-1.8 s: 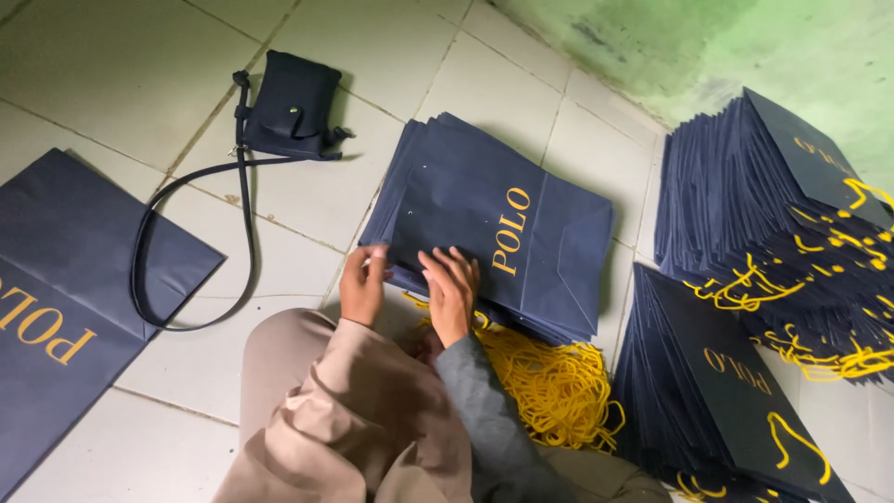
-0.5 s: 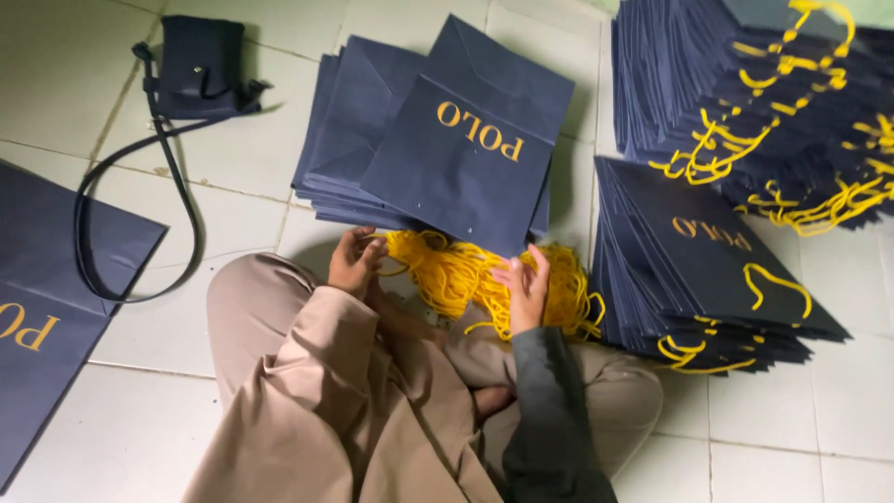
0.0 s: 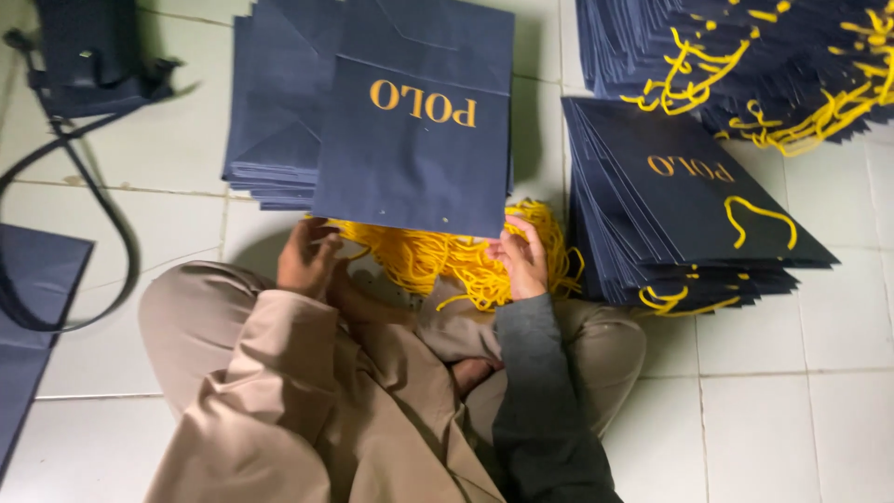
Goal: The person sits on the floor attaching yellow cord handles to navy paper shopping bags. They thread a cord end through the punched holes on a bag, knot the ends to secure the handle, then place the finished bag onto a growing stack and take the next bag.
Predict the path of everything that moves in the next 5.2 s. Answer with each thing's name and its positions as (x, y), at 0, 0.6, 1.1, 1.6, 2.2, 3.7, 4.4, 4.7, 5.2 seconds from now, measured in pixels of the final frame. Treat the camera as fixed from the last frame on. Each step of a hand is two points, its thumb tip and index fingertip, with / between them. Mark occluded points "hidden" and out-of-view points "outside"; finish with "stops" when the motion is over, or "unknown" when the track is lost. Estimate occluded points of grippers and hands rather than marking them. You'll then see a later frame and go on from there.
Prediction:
navy POLO paper bag: (419, 112) (418, 110) (418, 110) (418, 110) (418, 110) (403, 149) (399, 153) (400, 152) (407, 155)
yellow handle cord: hidden (444, 299) (423, 292) (418, 285) (432, 274) (381, 251) (370, 252) (370, 250) (402, 283)
left hand: (333, 237)/(324, 219) (345, 246)/(340, 232) (423, 299)/(421, 296) (384, 272)/(392, 278) (387, 274)/(382, 264) (371, 263)/(375, 257) (376, 264)/(376, 254) (377, 263)/(374, 251) (370, 259)/(369, 257)
right hand: (503, 234)/(507, 218) (447, 293)/(446, 290) (430, 299)/(429, 289) (439, 300)/(435, 288) (463, 277)/(462, 260) (379, 253)/(375, 243) (368, 250)/(366, 248) stops

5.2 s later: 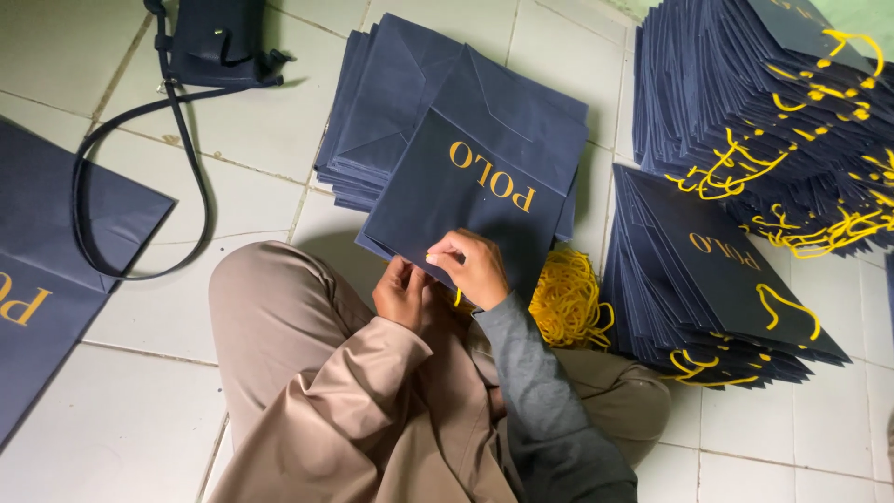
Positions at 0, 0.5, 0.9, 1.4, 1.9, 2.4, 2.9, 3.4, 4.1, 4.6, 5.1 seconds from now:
navy POLO paper bag: (479, 179) (477, 175) (485, 170) (490, 166) (490, 166) (492, 164) (482, 170) stops
yellow handle cord: (457, 293) (444, 254) (448, 248) (475, 257) (497, 232) (484, 228) (467, 225) (455, 221) (457, 216) (461, 209) (465, 208)
left hand: (422, 265)/(422, 264) (418, 254)/(418, 254) (387, 278)/(381, 270) (376, 257)/(371, 245) (461, 286)/(464, 281) (462, 276)/(455, 277) (440, 269)/(436, 271) (435, 264)/(436, 261) (438, 267)/(438, 260) (454, 270)/(446, 259) (457, 270)/(447, 267)
right hand: (428, 257)/(429, 252) (434, 270)/(434, 240) (444, 269)/(444, 230) (562, 300)/(558, 287) (550, 242)/(541, 238) (492, 273)/(490, 258) (481, 270)/(477, 260) (467, 267)/(459, 257) (465, 266)/(463, 261) (467, 267)/(465, 261) (472, 279)/(486, 253)

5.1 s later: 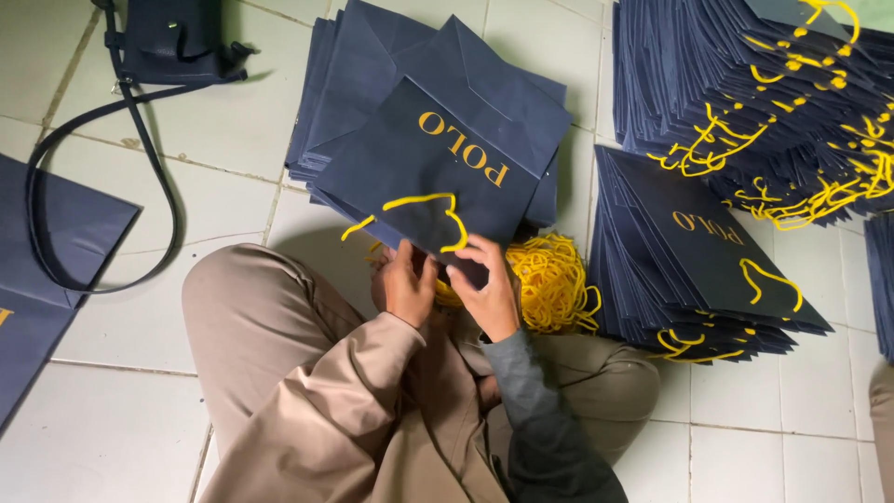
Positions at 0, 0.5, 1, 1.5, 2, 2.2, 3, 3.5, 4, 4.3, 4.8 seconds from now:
navy POLO paper bag: (450, 154) (470, 118) stops
yellow handle cord: (441, 197) (440, 187) (438, 183) stops
left hand: (436, 260)/(426, 258) (437, 293)/(439, 282) (434, 275)/(443, 278) (436, 268)/(436, 266) (433, 263)/(434, 261) (428, 262)/(430, 260) (435, 257)/(434, 256) (424, 260)/(424, 257) (422, 259)/(420, 255) (435, 262)/(426, 251) (435, 262)/(437, 258)
right hand: (450, 268)/(463, 241) (470, 247)/(465, 238) (449, 286)/(446, 280) (447, 263)/(444, 265) (446, 254)/(442, 254) (437, 260)/(435, 254) (445, 258)/(443, 254) (439, 261)/(442, 249) (457, 253)/(438, 250) (451, 253)/(444, 249) (459, 249)/(457, 251)

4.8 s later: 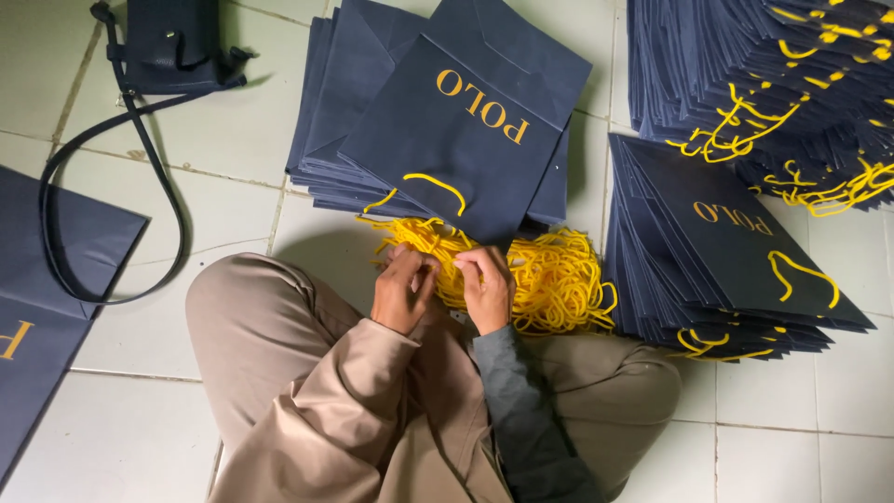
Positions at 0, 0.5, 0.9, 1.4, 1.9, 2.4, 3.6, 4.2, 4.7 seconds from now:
navy POLO paper bag: (469, 116) (469, 116) (469, 116) (466, 135) (456, 138) (467, 135) (480, 122) stops
yellow handle cord: (440, 183) (439, 186) (441, 188) (473, 188) (444, 165) (452, 166) (454, 190) stops
left hand: (436, 271)/(437, 267) (376, 236)/(367, 234) (442, 235)/(439, 226) (449, 243)/(445, 247) (364, 216)/(350, 198) (385, 214)/(377, 202) (420, 257)/(426, 251) (427, 266)/(429, 262) (419, 266)/(423, 262)
right hand: (459, 257)/(458, 260) (462, 268)/(455, 261) (462, 218)/(467, 203) (496, 198)/(483, 199) (442, 231)/(450, 205) (451, 229)/(442, 222) (431, 274)/(418, 271) (445, 255)/(444, 249) (429, 261)/(429, 251)

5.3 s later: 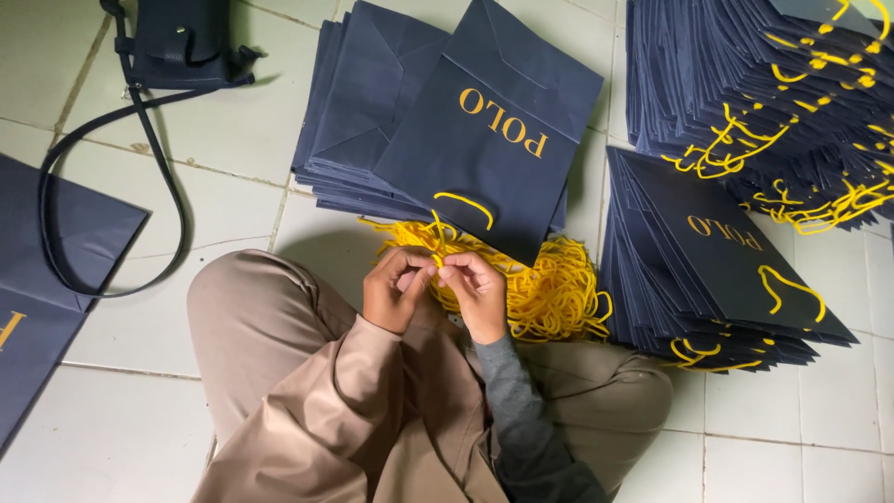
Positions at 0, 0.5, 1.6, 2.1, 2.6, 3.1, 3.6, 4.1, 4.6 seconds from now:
navy POLO paper bag: (492, 131) (492, 131) (492, 131) (492, 131) (492, 131) (482, 152) (482, 163) (462, 152) (515, 104)
yellow handle cord: (467, 200) (467, 201) (472, 208) (469, 206) (461, 205) (456, 240) (504, 201) (466, 193) hidden
left hand: (435, 267)/(430, 266) (420, 261)/(422, 260) (432, 268)/(437, 263) (437, 277)/(438, 272) (446, 271)/(438, 251) (441, 252)/(425, 237) (424, 241)/(423, 242) (441, 261)/(410, 252) (419, 263)/(410, 269)
right hand: (444, 268)/(444, 263) (441, 267)/(437, 260) (464, 263)/(461, 264) (455, 268)/(446, 269) (466, 231)/(463, 218) (468, 258)/(467, 247) (533, 232)/(537, 207) (371, 235)/(362, 175) (464, 240)/(484, 211)

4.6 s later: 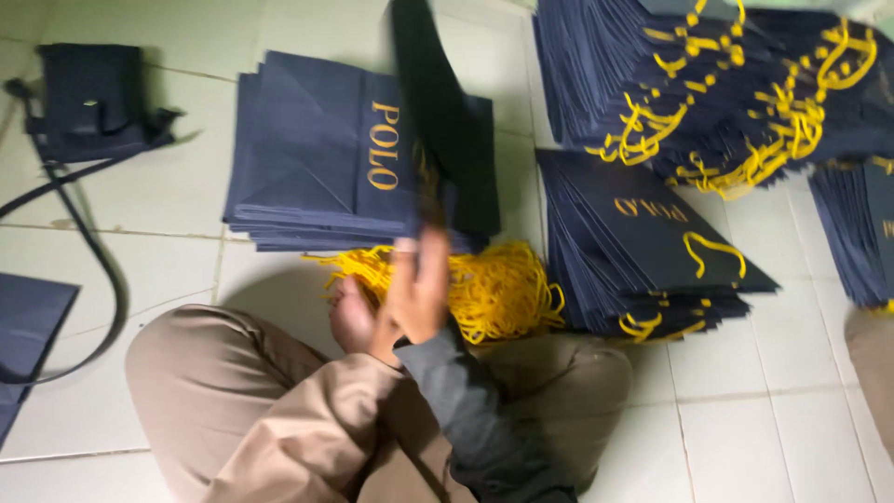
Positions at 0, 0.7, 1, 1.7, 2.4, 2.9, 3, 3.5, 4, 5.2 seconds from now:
navy POLO paper bag: (436, 119) (387, 157) (399, 160) (399, 160) (399, 160) (397, 164) (397, 165) (393, 175) stops
yellow handle cord: hidden hidden (494, 302) (453, 315) (427, 312) (435, 318) (432, 317) (385, 270) (383, 269) (395, 263)
left hand: (373, 285)/(365, 292) (301, 273)/(267, 249) (376, 290)/(383, 280) (393, 321)/(397, 315) (412, 313)/(408, 306) (383, 282)/(384, 275) (380, 276)/(382, 271) (384, 285)/(384, 281) (388, 287)/(382, 275) (376, 272)/(380, 281)
right hand: (405, 255)/(419, 224) (500, 288)/(498, 281) (489, 298)/(490, 294) (512, 313)/(514, 297) (433, 316)/(432, 307) (442, 294)/(441, 287) (436, 288)/(432, 277) (391, 273)/(382, 266) (386, 271)/(381, 266) (381, 278)/(380, 259)

